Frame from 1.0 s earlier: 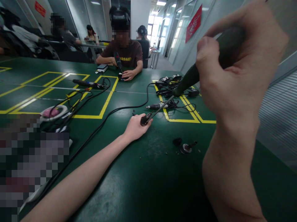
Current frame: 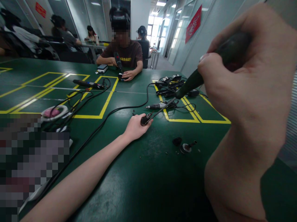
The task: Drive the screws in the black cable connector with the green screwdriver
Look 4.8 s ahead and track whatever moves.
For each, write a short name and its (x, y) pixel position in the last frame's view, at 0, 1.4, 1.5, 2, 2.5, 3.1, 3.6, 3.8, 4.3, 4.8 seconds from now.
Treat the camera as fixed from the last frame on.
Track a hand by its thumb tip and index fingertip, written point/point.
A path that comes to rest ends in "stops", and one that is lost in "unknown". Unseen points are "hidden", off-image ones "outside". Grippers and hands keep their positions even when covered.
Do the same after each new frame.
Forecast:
green-handled screwdriver: (194, 81) (192, 82) (192, 81) (189, 81) (190, 79) (184, 70) (172, 65) (169, 64) (165, 63) (165, 58)
left hand: (151, 120)/(143, 125) (149, 121)/(142, 126) (149, 121)/(142, 126) (149, 121)/(142, 126) (149, 121)/(142, 126) (148, 120)/(143, 125) (151, 118)/(144, 125) (153, 119)/(146, 126) (159, 124)/(151, 128) (157, 126)/(151, 129)
right hand: (196, 60)/(222, 61) (198, 61)/(222, 60) (193, 54)/(227, 63) (197, 62)/(214, 57) (195, 41)/(202, 39) (203, 41)/(207, 39) (178, 47)/(186, 23) (174, 50)/(182, 16) (165, 54)/(179, 3) (146, 77)/(157, 42)

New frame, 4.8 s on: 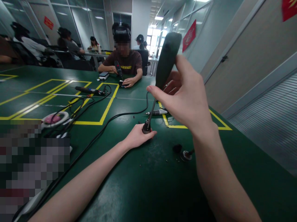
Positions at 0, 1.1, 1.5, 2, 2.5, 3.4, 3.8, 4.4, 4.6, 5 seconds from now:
green-handled screwdriver: (162, 72) (159, 76) (159, 75) (161, 76) (161, 76) (162, 76) (158, 75) stops
right hand: (146, 88)/(155, 58) (147, 105)/(146, 97) (150, 107)/(148, 96) (151, 108)/(147, 96) (151, 109)/(149, 97) (147, 106)/(149, 98) (150, 108)/(150, 96) (151, 109)/(148, 97) (146, 108)/(148, 101) (145, 101)/(158, 108)

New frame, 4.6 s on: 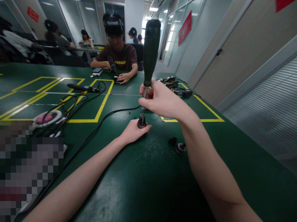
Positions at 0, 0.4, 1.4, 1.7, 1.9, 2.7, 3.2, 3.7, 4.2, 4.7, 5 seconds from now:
right hand: (140, 102)/(141, 95) (138, 95)/(151, 102) (141, 99)/(155, 106) (144, 100)/(153, 106) (145, 102)/(152, 106) (143, 102)/(149, 108) (142, 100)/(152, 106) (139, 97)/(153, 107) (142, 100)/(149, 105) (143, 98)/(152, 106) (141, 99)/(151, 107)

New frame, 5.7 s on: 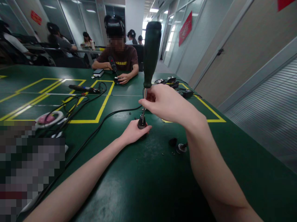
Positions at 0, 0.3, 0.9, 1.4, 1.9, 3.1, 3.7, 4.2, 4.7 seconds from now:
green-handled screwdriver: (149, 69) (153, 69) (151, 70) (148, 71) (155, 72) (151, 69) stops
right hand: (141, 101)/(148, 106) (142, 102)/(149, 106) (144, 104)/(145, 109) (143, 101)/(136, 92) (141, 98)/(138, 92) (142, 98)/(138, 87) (144, 101)/(139, 90) stops

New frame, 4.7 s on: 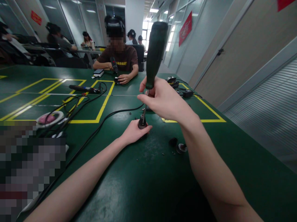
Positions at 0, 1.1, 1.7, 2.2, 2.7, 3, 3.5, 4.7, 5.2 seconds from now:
green-handled screwdriver: (152, 70) (150, 69) (150, 70) (151, 69) (151, 70) (156, 70) (159, 71) (163, 71) (159, 71)
left hand: (152, 127)/(147, 131) (152, 127)/(148, 131) (152, 127)/(148, 131) (152, 127)/(148, 131) (151, 127)/(147, 131) (149, 126)/(145, 130) (143, 123)/(140, 129) (145, 122)/(140, 130) (145, 122)/(139, 130)
right hand: (140, 98)/(141, 91) (144, 103)/(141, 91) (145, 102)/(141, 91) (144, 99)/(143, 89) (138, 99)/(142, 94) (144, 98)/(144, 90) (147, 102)/(144, 91) (135, 91)/(150, 94) (146, 99)/(146, 85)

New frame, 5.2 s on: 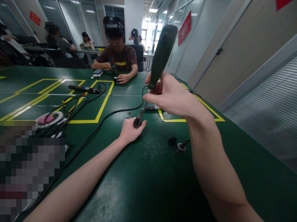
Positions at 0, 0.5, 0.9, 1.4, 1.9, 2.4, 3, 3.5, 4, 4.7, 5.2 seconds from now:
green-handled screwdriver: (157, 70) (159, 72) (159, 70) (157, 70) (159, 70) (157, 70) (158, 70) (158, 70) (155, 69) (144, 70) (144, 70)
left hand: (145, 121)/(139, 129) (145, 121)/(139, 129) (145, 121)/(139, 129) (145, 121)/(139, 129) (145, 121)/(139, 129) (145, 121)/(140, 130) (146, 121)/(140, 130) (146, 120)/(140, 130) (147, 120)/(142, 129) (145, 126)/(143, 123) (144, 126)/(143, 126)
right hand: (145, 99)/(145, 84) (145, 97)/(146, 88) (140, 95)/(145, 90) (145, 101)/(145, 88) (145, 99)/(145, 89) (140, 94)/(145, 91) (140, 96)/(144, 90) (135, 92)/(145, 92) (143, 96)/(139, 82) (135, 98)/(138, 71) (137, 97)/(133, 70)

